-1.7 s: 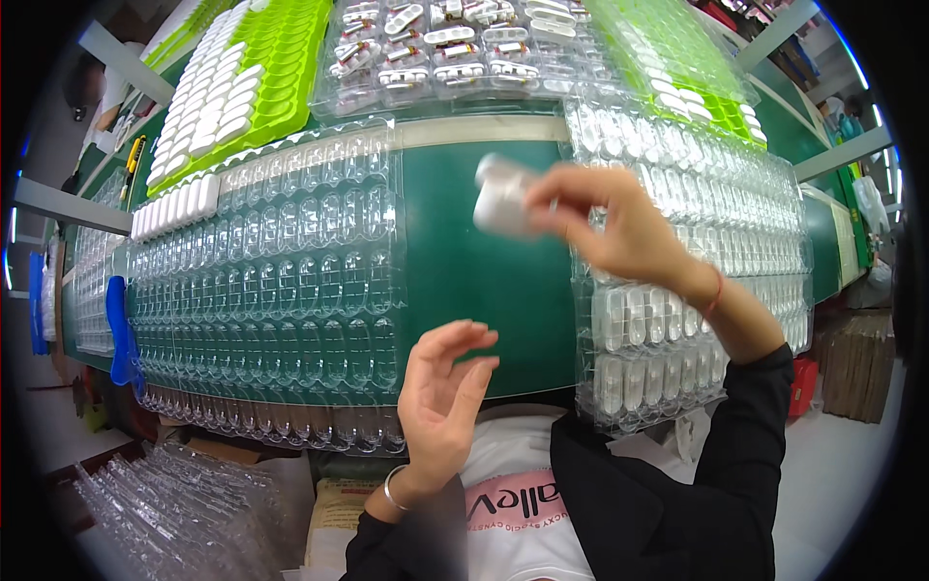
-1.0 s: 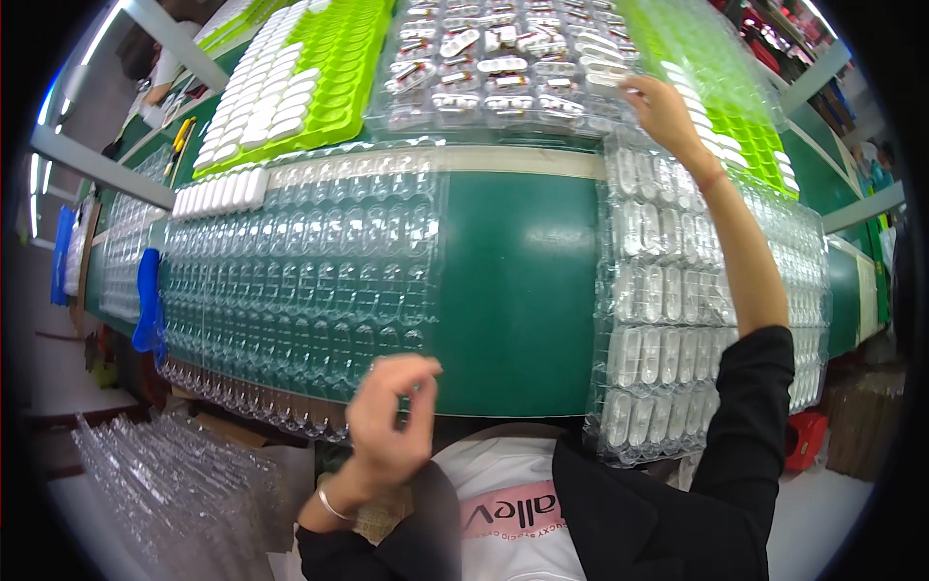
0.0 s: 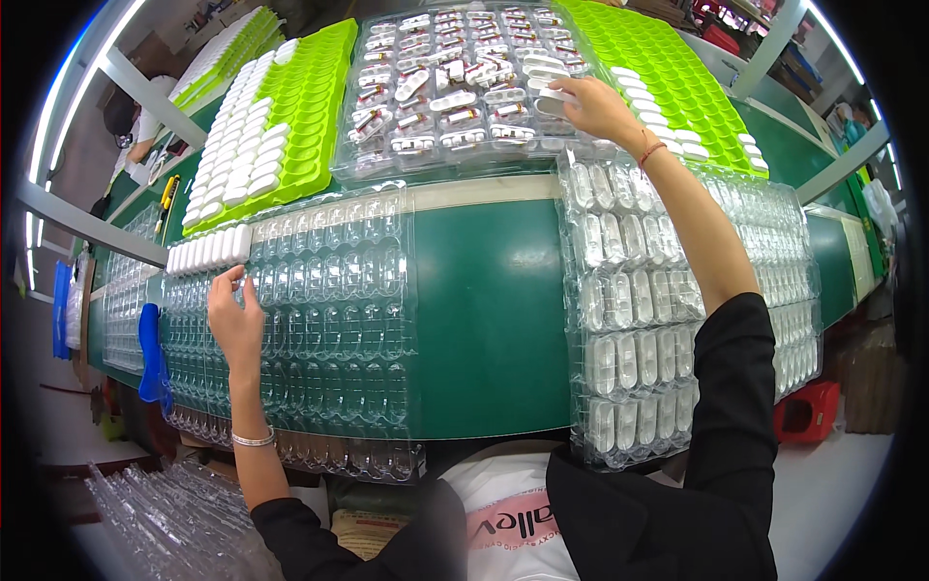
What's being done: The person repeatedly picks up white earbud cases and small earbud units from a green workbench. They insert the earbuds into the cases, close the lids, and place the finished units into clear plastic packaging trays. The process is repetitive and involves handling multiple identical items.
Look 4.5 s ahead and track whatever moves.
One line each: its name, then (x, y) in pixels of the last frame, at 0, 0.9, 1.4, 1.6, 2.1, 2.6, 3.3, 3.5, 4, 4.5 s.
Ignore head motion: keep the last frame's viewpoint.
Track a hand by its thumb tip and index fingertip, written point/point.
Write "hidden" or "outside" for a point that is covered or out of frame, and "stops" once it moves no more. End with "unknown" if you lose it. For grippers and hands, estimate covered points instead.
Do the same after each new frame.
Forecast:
white earbud case body: (242, 243) (240, 231) (240, 221) (274, 290) (362, 386) (509, 405) (497, 391) (496, 395) (494, 388) (494, 386)
white earbud case lid: hidden hidden hidden hidden (791, 367) (585, 328) (521, 351) (521, 357) stops
left hand: (246, 281)/(239, 269) (240, 239)/(230, 235) (234, 229)/(225, 210) (256, 297)/(245, 270) (330, 382)/(320, 352) (503, 419)/(487, 381) (502, 408)/(479, 374) (502, 410)/(477, 378) (499, 404)/(473, 372) (491, 400)/(476, 367)
right hand: (571, 102)/(557, 86) (673, 160)/(667, 145) (818, 307)/(819, 308) (810, 344)/(810, 347) (782, 367)/(787, 367) (599, 334)/(585, 317) (533, 383)/(523, 357) (533, 388)/(520, 361) (534, 383)/(519, 365) (532, 373)/(521, 358)

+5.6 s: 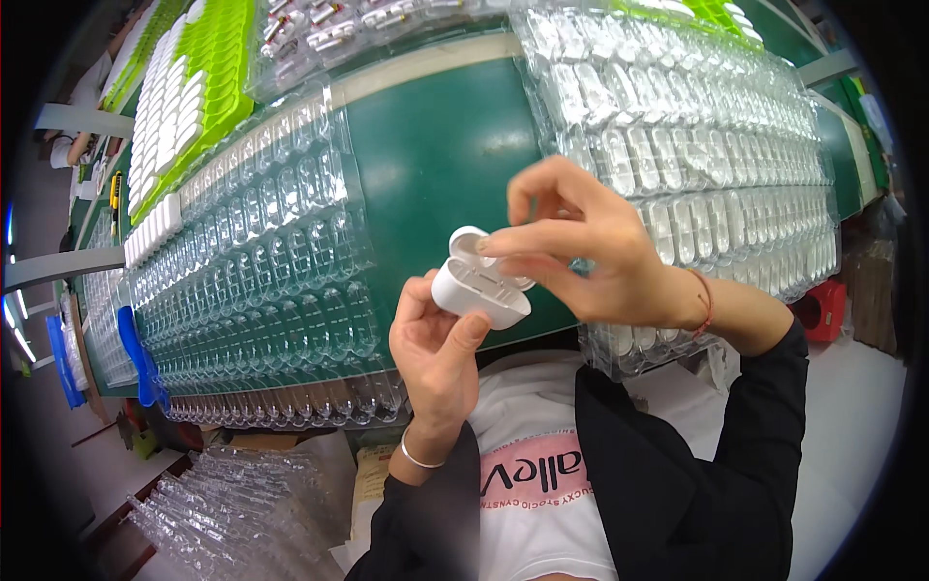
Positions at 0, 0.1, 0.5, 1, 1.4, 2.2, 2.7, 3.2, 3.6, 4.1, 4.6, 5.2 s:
white earbud case body: (479, 295) (464, 289) outside outside outside outside hidden hidden hidden hidden hidden hidden
white earbud case lid: (486, 251) (469, 246) outside outside outside outside hidden hidden hidden hidden hidden hidden
white earbud case body: (173, 212) (173, 212) (173, 212) (173, 212) (194, 240) (285, 335) (478, 295) (448, 276) (452, 277) (444, 283) (470, 284) (468, 281)
white earbud case lid: hidden hidden hidden hidden hidden (813, 251) (565, 190) (471, 237) (474, 242) stops
left hand: (484, 313)/(455, 283) (484, 310)/(450, 281) (444, 357)/(403, 313) (224, 276)/(216, 266) (174, 213)/(164, 223) (306, 351)/(259, 308) (490, 322)/(454, 260) (459, 300)/(412, 251) (464, 299)/(416, 253) (445, 303)/(409, 255) (464, 304)/(438, 257) (466, 300)/(439, 260)
right hand: (515, 279)/(499, 257) (514, 301)/(497, 269) outside outside (759, 150)/(759, 139) (809, 249)/(815, 250) (587, 196)/(561, 177) (495, 261)/(475, 239) (493, 268)/(476, 244) (492, 257)/(474, 241) (493, 257)/(476, 245) (498, 262)/(484, 254)

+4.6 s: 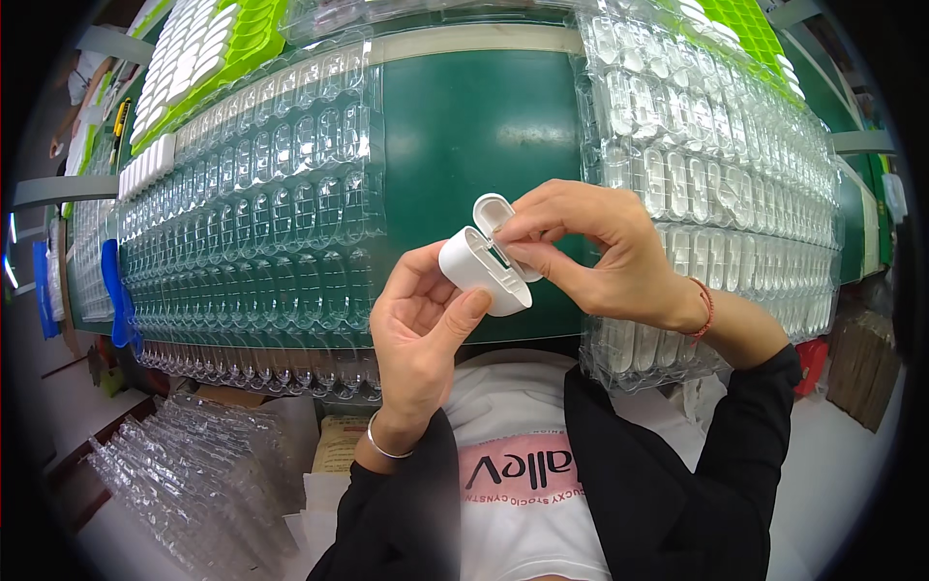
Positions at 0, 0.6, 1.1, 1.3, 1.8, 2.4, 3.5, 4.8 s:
white earbud case body: (483, 272) (483, 269) (480, 270) (459, 268) (467, 272) (462, 277) (478, 274) (487, 300)
white earbud case lid: (502, 231) (506, 233) (504, 235) (501, 230) (501, 233) (500, 236) (497, 235) (485, 248)
left hand: (481, 294)/(460, 238) (484, 290)/(460, 242) (487, 285)/(450, 229) (469, 288)/(428, 231) (476, 293)/(435, 235) (463, 298)/(432, 238) (480, 296)/(452, 240) (489, 314)/(463, 278)
right hand: (520, 250)/(507, 235) (524, 256)/(514, 246) (523, 257)/(511, 244) (518, 259)/(505, 237) (519, 264)/(502, 237) (519, 254)/(503, 238) (516, 273)/(501, 249) (517, 274)/(502, 265)

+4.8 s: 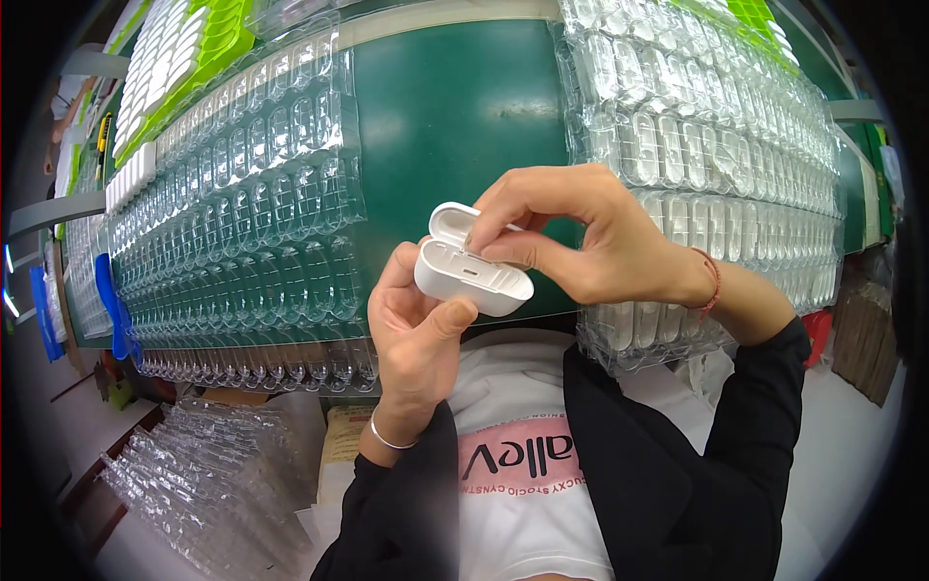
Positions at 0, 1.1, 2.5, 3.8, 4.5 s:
white earbud case body: (472, 282) outside outside hidden hidden
white earbud case lid: (464, 227) outside outside hidden hidden
white earbud case body: (149, 161) (149, 161) (138, 152) (474, 254) (488, 256)
white earbud case lid: hidden hidden hidden (533, 188) (527, 214)
left hand: (473, 296)/(445, 260) (455, 316)/(448, 299) (145, 143)/(135, 148) (472, 275)/(448, 214) (491, 283)/(453, 222)
right hand: (500, 252)/(484, 244) outside (831, 228)/(832, 224) (559, 220)/(535, 182) (547, 252)/(524, 211)

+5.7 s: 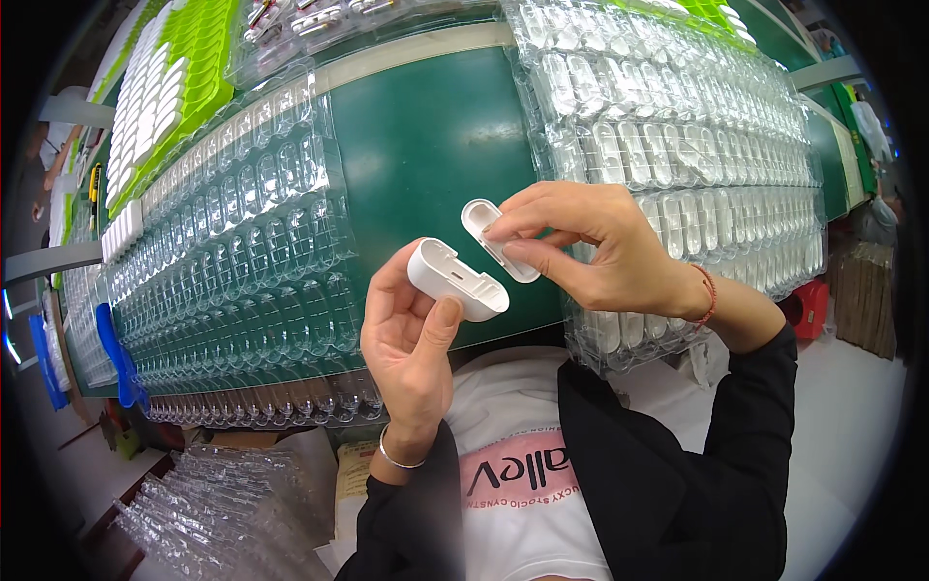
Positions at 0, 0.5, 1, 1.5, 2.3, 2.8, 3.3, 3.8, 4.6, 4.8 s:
white earbud case body: (457, 280) (476, 278) (474, 274) (488, 288) (486, 296) (476, 255) outside outside outside outside
white earbud case lid: (498, 240) (497, 242) (495, 239) (496, 243) (489, 244) (488, 212) outside outside outside outside
white earbud case body: (135, 218) (135, 218) (135, 218) (135, 218) (135, 218) (135, 218) (135, 218) (135, 218) (138, 198) (167, 268)
left hand: (450, 299)/(416, 245) (474, 296)/(444, 241) (477, 293)/(444, 242) (497, 304)/(458, 265) (495, 321)/(457, 274) (493, 281)/(461, 244) (371, 389)/(360, 385) (189, 328)/(184, 320) (137, 204)/(127, 191) (162, 284)/(135, 255)
right hand: (517, 250)/(496, 235) (514, 256)/(500, 245) (512, 256)/(503, 244) (537, 249)/(508, 255) (520, 273)/(507, 266) (526, 275)/(507, 249) outside outside (822, 216)/(824, 213) (805, 243)/(808, 240)

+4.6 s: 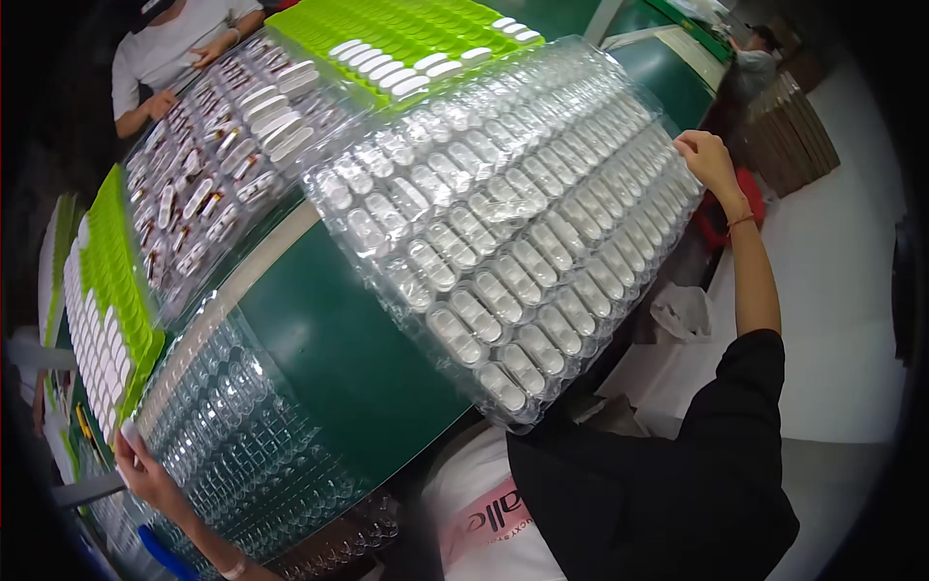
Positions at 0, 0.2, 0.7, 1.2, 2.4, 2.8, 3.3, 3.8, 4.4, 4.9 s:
white earbud case body: (132, 436) (187, 487) (345, 478) (366, 444) (367, 440) (382, 425) (396, 436) (356, 406) (297, 74) (281, 83)
white earbud case lid: hidden hidden (562, 206) (358, 401) (364, 405) (367, 407) (377, 409) (335, 379) (289, 70) (275, 79)
left hand: (133, 441)/(120, 431) (188, 499)/(160, 485) (348, 490)/(306, 467) (390, 445)/(349, 439) (381, 446)/(349, 428) (387, 435)/(366, 409) (410, 441)/(382, 428) (363, 454)/(362, 411) (313, 509)/(323, 478) (135, 457)/(129, 458)
right hand: (676, 141)/(677, 136) (678, 173)/(680, 168) (571, 186)/(561, 183) (405, 398)/(373, 384) (404, 396)/(375, 391) (402, 399)/(381, 397) (421, 391)/(395, 404) (403, 374)/(382, 369) (329, 76)/(324, 75) (420, 114)/(408, 109)

